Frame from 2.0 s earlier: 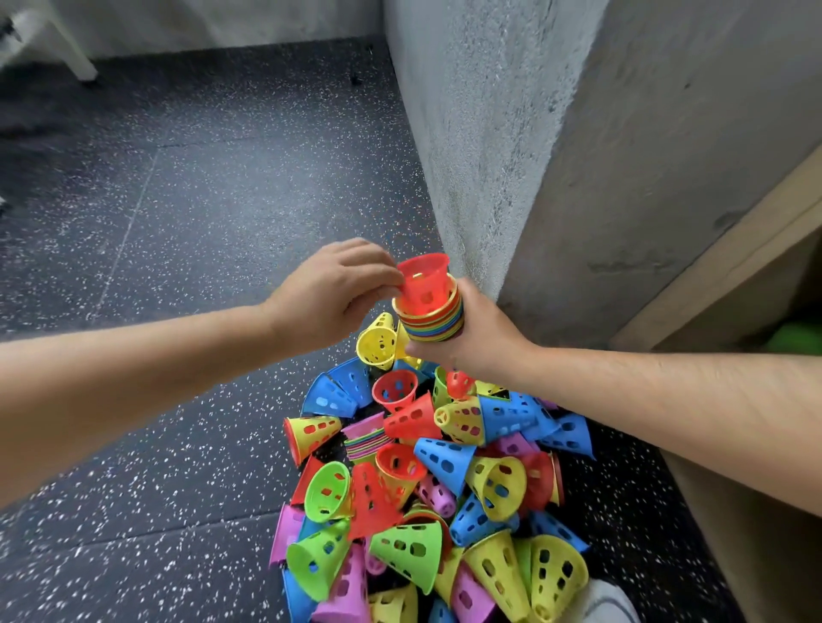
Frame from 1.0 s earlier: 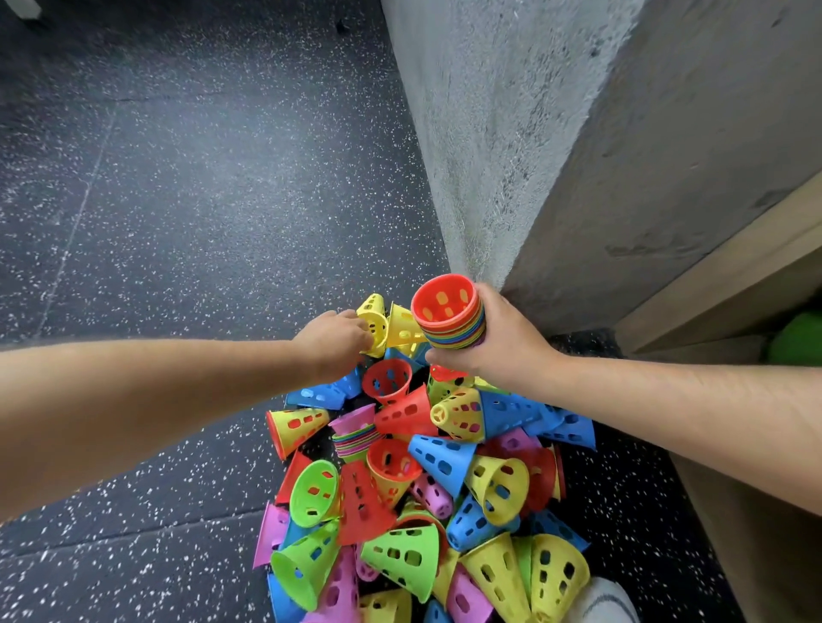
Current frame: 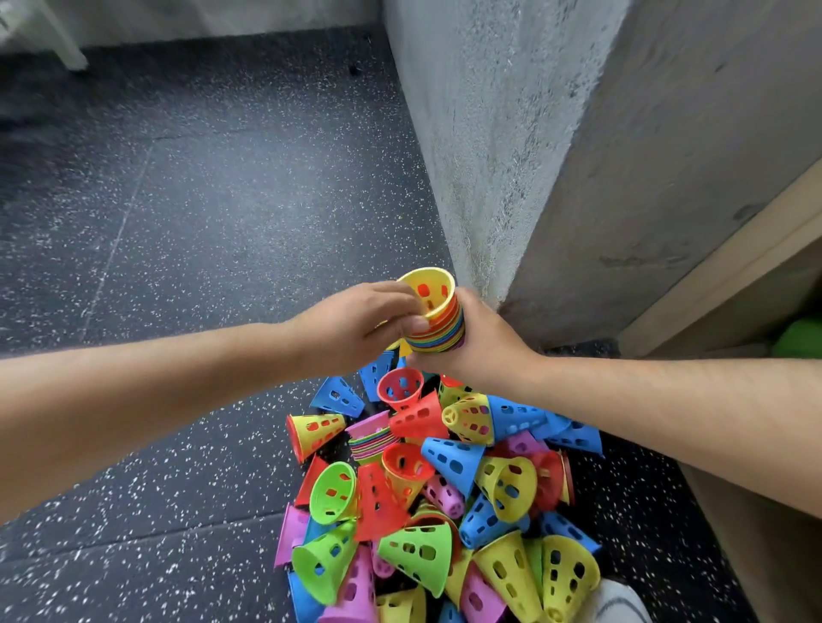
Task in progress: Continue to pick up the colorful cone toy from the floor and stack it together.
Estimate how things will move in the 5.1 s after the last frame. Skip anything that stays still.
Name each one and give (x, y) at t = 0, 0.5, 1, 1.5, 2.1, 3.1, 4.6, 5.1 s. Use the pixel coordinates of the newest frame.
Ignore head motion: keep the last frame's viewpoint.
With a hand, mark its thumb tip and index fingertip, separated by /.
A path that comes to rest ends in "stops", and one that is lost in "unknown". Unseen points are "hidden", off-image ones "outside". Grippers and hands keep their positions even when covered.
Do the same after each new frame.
tall stack of multicolored cones: (434, 326) (453, 320) (460, 318) (452, 322) (425, 377) (450, 344) (336, 341) (338, 369)
yellow perforated cone: (426, 292) (446, 295) (453, 293) (444, 298) hidden hidden hidden hidden
yellow perforated cone: (389, 319) (389, 319) (383, 321) (388, 244) (415, 373) (441, 320) hidden hidden
blue perforated cone: (375, 374) (375, 374) (375, 374) (375, 374) (375, 374) (368, 371) (338, 303) (346, 336)
left hand: (427, 319)/(418, 322) (386, 311)/(393, 298) (367, 317)/(378, 314) (356, 229)/(363, 218) (390, 304)/(398, 301) (356, 360)/(355, 356) (359, 384)/(336, 315) (349, 420)/(342, 352)
right hand: (408, 360)/(434, 304) (428, 347)/(454, 300) (435, 346)/(460, 298) (428, 355)/(455, 300) (396, 425)/(427, 348) (427, 380)/(451, 323) (386, 259)/(370, 292) (416, 347)/(399, 334)

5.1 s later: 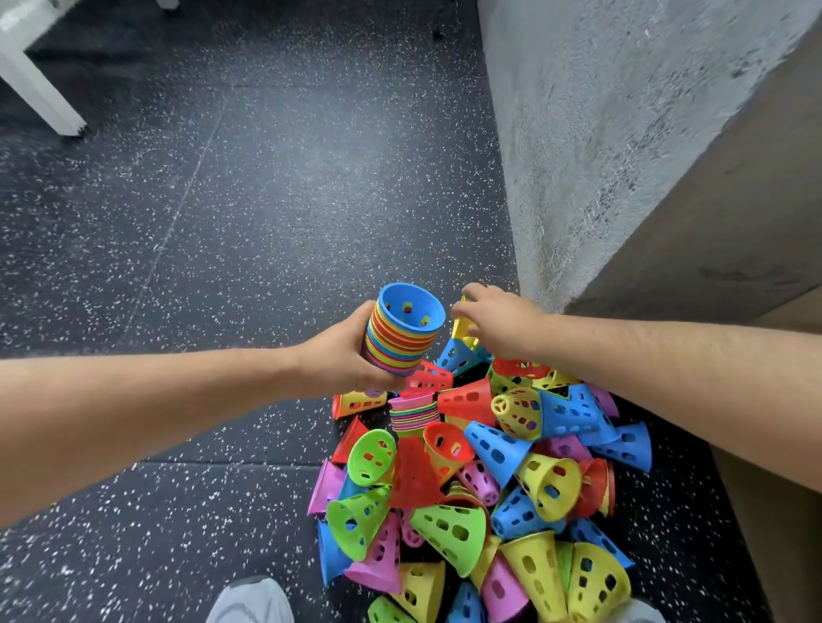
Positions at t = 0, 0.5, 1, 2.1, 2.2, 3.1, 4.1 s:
tall stack of multicolored cones: (398, 339) (395, 331) (404, 346) (397, 345) (398, 342) (408, 349) (425, 342)
yellow perforated cone: (464, 321) (428, 260) (419, 315) (409, 310) hidden hidden hidden
yellow perforated cone: hidden (471, 328) (471, 328) (431, 253) (417, 282) (418, 312) hidden
blue perforated cone: (453, 356) (453, 356) (453, 356) (453, 356) (453, 356) (450, 357) (439, 292)
left hand: (403, 391)/(403, 323) (400, 382)/(395, 324) (405, 396)/(403, 341) (405, 390)/(398, 343) (409, 388)/(399, 337) (424, 395)/(401, 349) (438, 383)/(418, 339)
right hand: (472, 331)/(456, 314) (458, 257)/(451, 254) (472, 303)/(465, 293) (465, 250)/(459, 248) (448, 277)/(442, 274) (454, 340)/(460, 332) (468, 297)/(462, 290)

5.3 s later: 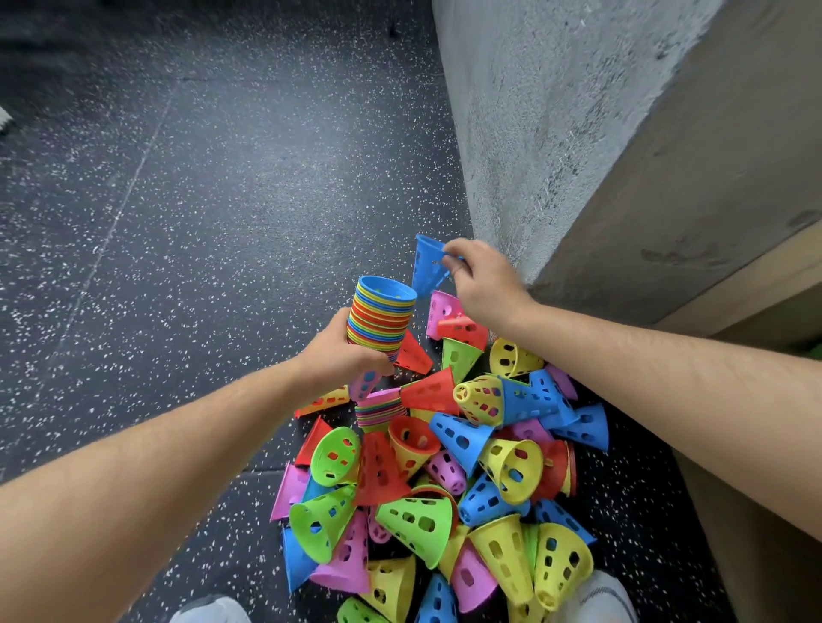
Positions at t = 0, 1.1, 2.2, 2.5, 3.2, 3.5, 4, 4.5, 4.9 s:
tall stack of multicolored cones: (378, 328) (333, 335) (312, 347) (291, 350) (305, 340) (344, 324) (379, 341) stops
blue perforated cone: (429, 263) (336, 296) hidden hidden hidden hidden hidden hidden hidden
pink perforated cone: (442, 312) (378, 334) (317, 310) (304, 316) (322, 306) (362, 292) hidden hidden hidden
red perforated cone: (462, 331) (462, 331) (462, 331) (346, 323) (367, 284) (357, 263) (404, 321) (415, 320) (424, 323)
green perforated cone: (459, 357) (459, 357) (459, 357) (459, 357) (459, 357) (459, 357) (459, 357) (459, 358) (450, 305)
left hand: (391, 370)/(373, 329) (348, 378)/(339, 350) (330, 394)/(313, 342) (301, 405)/(293, 361) (313, 387)/(306, 352) (353, 375)/(340, 335) (377, 401)/(366, 356) (383, 398)/(369, 354) (388, 404)/(366, 356)
right hand: (449, 259)/(442, 259) (377, 332)/(354, 311) (337, 307)/(324, 291) (370, 322)/(344, 303) (395, 279)/(391, 276) (395, 260)/(390, 252) (452, 323)/(444, 322) (475, 353)/(468, 355) (469, 296)/(457, 274)

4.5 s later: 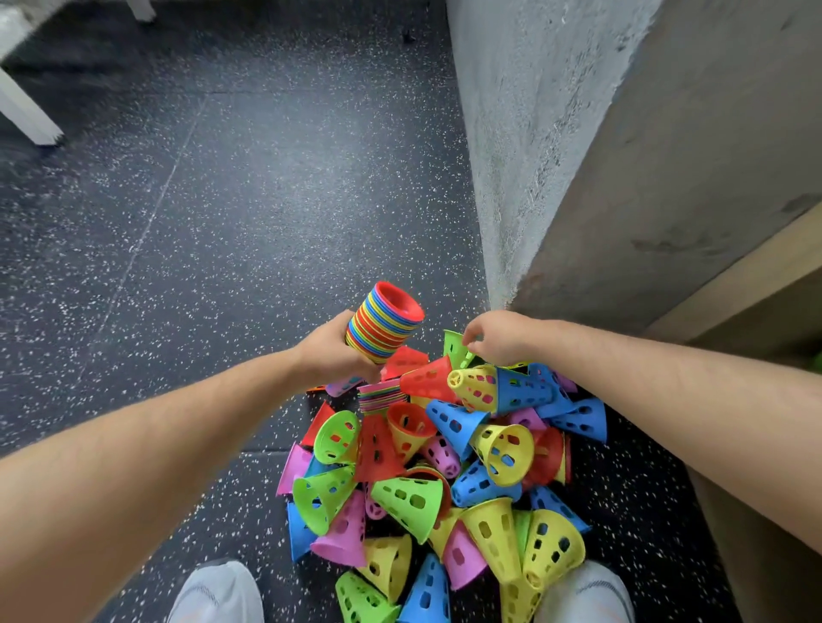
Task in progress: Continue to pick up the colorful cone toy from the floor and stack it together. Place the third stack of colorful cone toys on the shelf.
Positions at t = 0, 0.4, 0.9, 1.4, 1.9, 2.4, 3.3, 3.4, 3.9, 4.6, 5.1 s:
tall stack of multicolored cones: (378, 330) (375, 331) (359, 340) (333, 360) (327, 366) (304, 361) (286, 372) (289, 371) (291, 354) (378, 159) hidden
green perforated cone: (457, 348) (445, 294) (373, 307) (346, 327) (337, 332) (313, 327) hidden hidden hidden hidden hidden
red perforated cone: (405, 362) (405, 362) (405, 362) (405, 362) (403, 356) (307, 297) (299, 336) (301, 336) (303, 316) hidden hidden
blue perforated cone: (362, 360) (362, 360) (362, 360) (362, 360) (362, 360) (362, 360) (359, 357) (365, 364) (309, 287) (391, 56) hidden
left hand: (378, 381)/(368, 341) (382, 387)/(365, 343) (368, 393)/(350, 350) (343, 417)/(326, 371) (340, 420)/(325, 378) (318, 416)/(311, 381) (298, 422)/(288, 386) (300, 422)/(290, 386) (305, 403)/(304, 375) (412, 268)/(404, 212) unknown
right hand: (472, 342)/(467, 346) (463, 286)/(452, 264) (408, 305)/(394, 293) (402, 347)/(379, 349) (412, 350)/(404, 350) (326, 287)/(320, 285) (358, 342)/(351, 338) (363, 340)/(360, 341) (328, 278)/(328, 273) (436, 172)/(429, 42) unknown

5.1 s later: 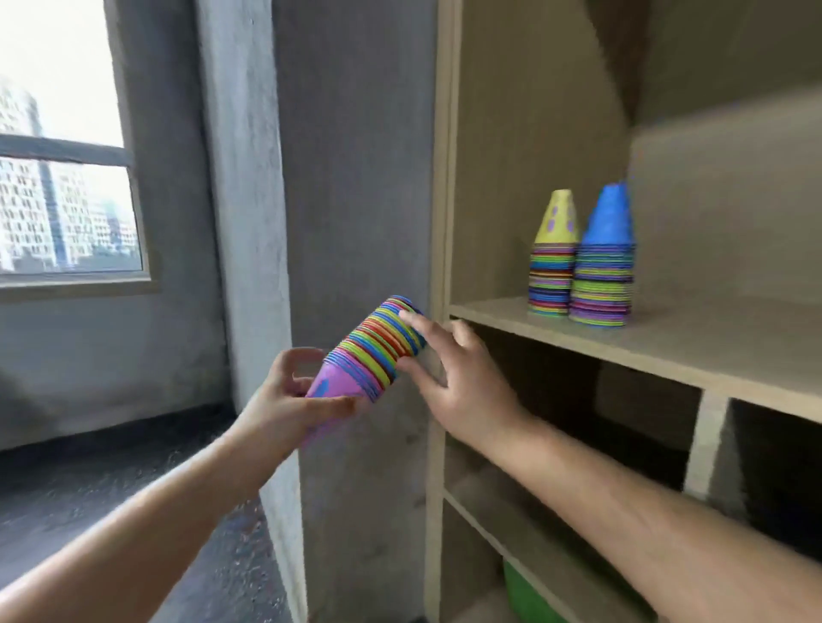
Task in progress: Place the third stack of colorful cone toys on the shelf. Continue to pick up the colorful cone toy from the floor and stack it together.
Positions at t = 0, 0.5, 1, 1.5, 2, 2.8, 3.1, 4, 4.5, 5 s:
tall stack of multicolored cones: (366, 360) (612, 251) (664, 266) (641, 281) hidden hidden hidden hidden hidden hidden
left hand: (364, 411)/(333, 361) (602, 228)/(574, 224) (648, 250)/(628, 249) (395, 459)/(391, 454) outside outside outside outside outside outside
right hand: (403, 360)/(407, 311) (623, 290)/(631, 278) (645, 310)/(693, 236) (401, 447)/(401, 455) outside outside outside outside outside outside

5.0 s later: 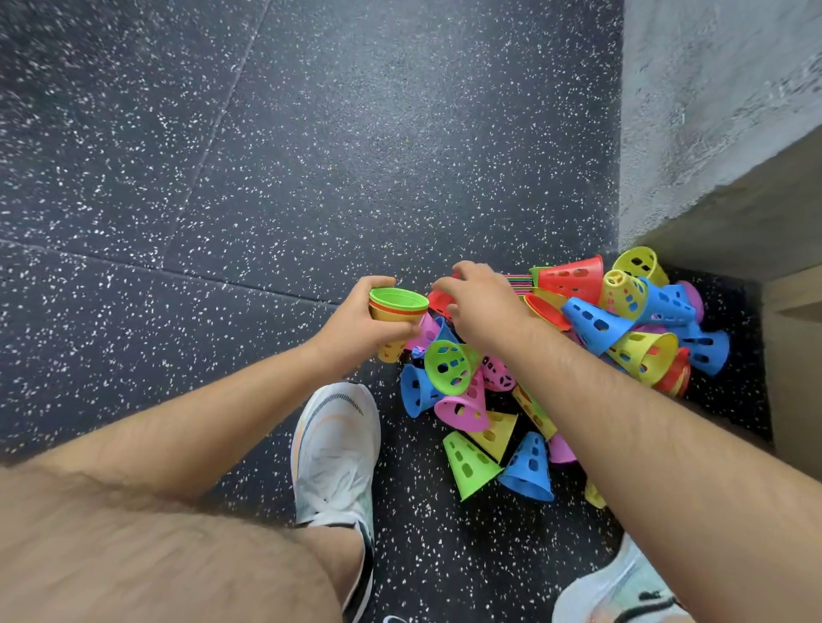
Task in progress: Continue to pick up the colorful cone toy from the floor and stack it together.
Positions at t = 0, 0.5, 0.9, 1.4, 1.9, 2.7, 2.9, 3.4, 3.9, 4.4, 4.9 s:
nested yellow and red cones: (397, 321) (404, 323) (408, 312) (367, 316) (388, 315) (407, 321) (414, 326) (419, 320) (438, 316) (436, 318) (448, 312)
red perforated cone: (441, 302) (453, 252) (414, 282) (375, 307) (396, 307) hidden hidden hidden hidden hidden hidden
pink perforated cone: (423, 333) (423, 333) (423, 333) (415, 334) (434, 280) (415, 315) (421, 318) (428, 313) hidden hidden hidden
green perforated cone: (451, 366) (451, 366) (451, 366) (451, 366) (451, 366) (451, 366) (445, 358) (473, 293) (447, 308) (443, 309) (454, 305)
red perforated cone: (502, 325) (502, 325) (502, 325) (502, 325) (502, 325) (502, 325) (502, 325) (502, 325) (487, 328) (476, 330) (515, 282)
left hand: (416, 332)/(396, 284) (436, 319)/(410, 283) (449, 315)/(420, 283) (399, 332)/(374, 301) (419, 333)/(395, 300) (432, 343)/(410, 296) (443, 349)/(419, 299) (444, 346)/(425, 295) (466, 342)/(445, 296) (460, 345)/(442, 301) (470, 339)/(454, 295)
right hand: (457, 304)/(436, 282) (471, 248)/(465, 248) (429, 283)/(423, 280) (422, 329)/(408, 316) (456, 277)/(456, 286) (471, 356)/(442, 351) (474, 376)/(453, 360) (504, 292)/(495, 290) (486, 323)/(481, 313) (487, 359)/(484, 322) (507, 305)/(531, 297)

